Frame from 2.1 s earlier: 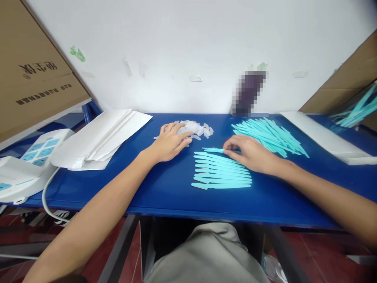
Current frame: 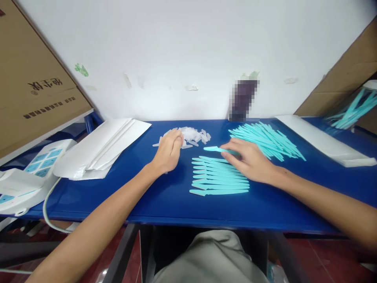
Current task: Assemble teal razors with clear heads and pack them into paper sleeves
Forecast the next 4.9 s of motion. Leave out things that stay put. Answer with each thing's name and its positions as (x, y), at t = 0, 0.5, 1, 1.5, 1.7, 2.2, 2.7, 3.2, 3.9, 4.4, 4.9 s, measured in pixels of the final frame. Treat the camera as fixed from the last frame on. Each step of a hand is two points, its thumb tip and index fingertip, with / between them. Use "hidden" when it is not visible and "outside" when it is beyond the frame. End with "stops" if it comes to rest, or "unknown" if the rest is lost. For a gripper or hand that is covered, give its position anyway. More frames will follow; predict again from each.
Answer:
teal razor: (223, 150) (223, 149) (220, 149) (216, 155) stops
teal razor: (218, 160) (218, 160) (218, 160) (218, 160) (216, 159) (220, 161) (226, 151) (222, 154) (217, 154) (218, 150) (216, 149)
clear razor head cap: (181, 139) (202, 143) (209, 150) (203, 154) (203, 153) (203, 153) (203, 153) hidden hidden hidden hidden
clear razor head cap: hidden hidden (159, 167) (165, 172) (175, 171) (191, 155) (192, 154) (198, 153) (203, 153) (206, 145) (206, 144)
left hand: (181, 136)/(182, 148) (202, 141)/(203, 142) (207, 151)/(210, 149) (169, 171)/(167, 163) (176, 171)/(172, 171) (190, 157)/(186, 158) (192, 155)/(193, 154) (194, 149)/(189, 157) (203, 153)/(203, 149) (189, 154)/(192, 152) (187, 153)/(192, 150)
right hand: (223, 152)/(219, 154) (226, 153)/(219, 149) (224, 153)/(216, 148) (221, 158)/(216, 155) (220, 160)/(223, 162) (226, 161)/(231, 164) (232, 153)/(234, 155) (225, 155)/(224, 156) (223, 156)/(218, 155) (223, 158)/(216, 153) (225, 163)/(229, 167)

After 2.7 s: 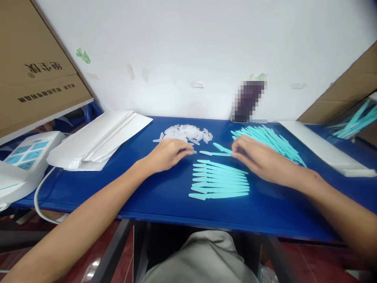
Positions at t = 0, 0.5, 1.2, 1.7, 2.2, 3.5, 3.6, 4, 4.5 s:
teal razor: (229, 152) (224, 154) (220, 154) (220, 150) stops
teal razor: (219, 164) (219, 164) (219, 164) (219, 164) (221, 164) (222, 150) (221, 150) (217, 155) (217, 153)
teal razor: (219, 167) (219, 167) (219, 167) (219, 167) (219, 167) (219, 167) (219, 167) (219, 167) (216, 160)
clear razor head cap: (193, 152) (199, 151) (204, 152) (208, 144) (207, 143) hidden hidden hidden hidden
clear razor head cap: hidden hidden hidden (193, 151) (189, 151) (203, 147) (204, 148) (204, 153) (204, 152)
left hand: (192, 153)/(193, 152) (196, 147)/(189, 155) (204, 152)/(205, 148) (190, 152)/(192, 151) (187, 151)/(193, 148) (205, 146)/(196, 151) (207, 150)/(199, 154) (195, 148)/(200, 140) (188, 151)/(187, 150)
right hand: (234, 154)/(236, 157) (227, 156)/(225, 157) (224, 156)/(220, 155) (224, 158)/(217, 153) (226, 164)/(229, 168) (231, 151)/(234, 155) (230, 152)/(231, 157) (224, 157)/(223, 160) (222, 167)/(223, 169)

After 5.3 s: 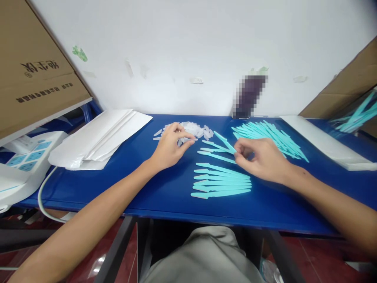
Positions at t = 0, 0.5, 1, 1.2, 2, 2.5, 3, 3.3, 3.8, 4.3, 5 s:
teal razor: (226, 143) (226, 142) (224, 143) (222, 146) (219, 152) (217, 151) hidden hidden hidden hidden hidden
teal razor: (220, 168) (220, 168) (220, 168) (220, 168) (220, 168) (217, 167) (221, 158) (223, 148) (225, 145) (219, 149) (216, 149)
clear razor head cap: (195, 139) (195, 136) (200, 139) (204, 143) (205, 146) hidden hidden hidden hidden hidden hidden
clear razor head cap: hidden hidden hidden hidden hidden (197, 146) (198, 141) (194, 137) (192, 138) (205, 147) (204, 145)
left hand: (193, 140)/(194, 139) (197, 133)/(193, 134) (199, 141)/(200, 140) (203, 145)/(205, 146) (183, 146)/(186, 146) (195, 148)/(191, 149) (197, 145)/(195, 147) (195, 140)/(196, 138) (194, 139)/(196, 133) (204, 148)/(206, 146) (181, 144)/(184, 140)
right hand: (236, 156)/(240, 158) (231, 146)/(224, 142) (231, 148)/(223, 143) (228, 151)/(220, 146) (223, 158)/(217, 152) (222, 168)/(228, 171) (226, 161)/(234, 167) (230, 149)/(222, 144) (230, 150)/(220, 142) (230, 155)/(217, 148) (224, 156)/(215, 147)

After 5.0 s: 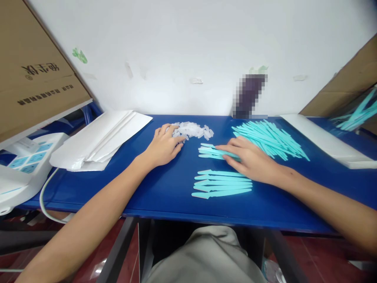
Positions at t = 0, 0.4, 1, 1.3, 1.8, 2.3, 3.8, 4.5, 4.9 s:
teal razor: (222, 173) (219, 170) (222, 157) (223, 149) (219, 148) (220, 147) (218, 152) hidden hidden
teal razor: (222, 178) (222, 178) (222, 178) (222, 178) (222, 178) (222, 178) (222, 178) (219, 171) (224, 159)
clear razor head cap: hidden (193, 148) (191, 154) (193, 153) (202, 145) (203, 145) (205, 148) hidden hidden
left hand: (181, 144)/(185, 140) (189, 151)/(194, 147) (190, 154)/(188, 154) (190, 153)/(188, 154) (198, 147)/(197, 147) (200, 148)/(198, 149) (186, 151)/(191, 150) (185, 150)/(188, 154) (191, 154)/(192, 155)
right hand: (225, 156)/(215, 147) (224, 169)/(222, 172) (224, 162)/(234, 168) (229, 152)/(226, 152) (228, 153)/(219, 151) (230, 150)/(222, 150) (225, 161)/(217, 158) (222, 174)/(232, 177) (227, 163)/(230, 166)

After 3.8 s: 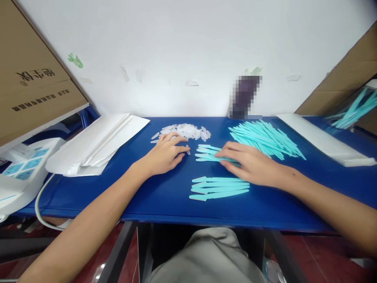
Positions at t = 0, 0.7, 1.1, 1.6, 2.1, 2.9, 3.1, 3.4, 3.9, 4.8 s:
teal razor: (219, 179) (216, 172) (221, 160) (219, 153) (218, 152) (218, 146) (217, 145) (214, 148) (214, 149) hidden
teal razor: (220, 184) (220, 184) (220, 184) (220, 184) (220, 184) (220, 184) (220, 184) (220, 184) (220, 184) (216, 173)
clear razor head cap: (188, 152) (188, 156) (190, 155) (187, 144) (192, 145) (193, 142) (198, 144) (201, 147) (203, 146) hidden
left hand: (184, 153)/(189, 152) (182, 152)/(185, 155) (188, 156)/(189, 157) (188, 140)/(186, 144) (192, 140)/(190, 144) (188, 139)/(185, 146) (194, 145)/(191, 150) (198, 150)/(196, 155) (167, 130)/(163, 130) (178, 146)/(182, 146)
right hand: (222, 162)/(214, 159) (219, 175)/(229, 178) (223, 164)/(227, 167) (225, 154)/(217, 153) (224, 155)/(216, 154) (228, 149)/(220, 147) (230, 148)/(220, 147) (228, 152)/(219, 152) (225, 152)/(218, 150) (218, 172)/(220, 174)

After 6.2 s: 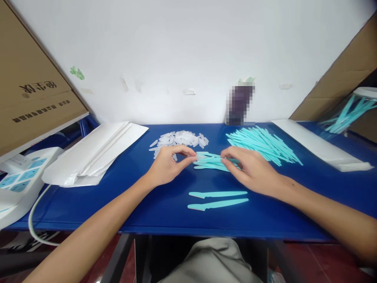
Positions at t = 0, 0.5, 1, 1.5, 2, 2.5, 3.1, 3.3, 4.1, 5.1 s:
teal razor: (218, 194) (218, 194) (218, 194) (218, 194) (218, 194) (211, 185) (215, 163) (215, 158) (210, 162) (211, 164)
clear razor head cap: hidden hidden hidden hidden (178, 161) (182, 160) (181, 157) (188, 154) (197, 159) (204, 162)
left hand: (197, 157)/(196, 158) (199, 155)/(193, 146) (199, 157)/(195, 148) (200, 163)/(204, 149) (177, 161)/(180, 162) (183, 157)/(182, 161) (180, 151)/(176, 162) (186, 152)/(181, 160) (196, 162)/(195, 157) (207, 167)/(208, 160)
right hand: (225, 160)/(223, 163) (228, 156)/(225, 158) (226, 158)/(224, 160) (220, 163)/(215, 163) (218, 188)/(217, 186) (218, 184)/(223, 186) (223, 165)/(221, 169) (222, 162)/(217, 161) (222, 162)/(213, 159) (222, 167)/(212, 162)

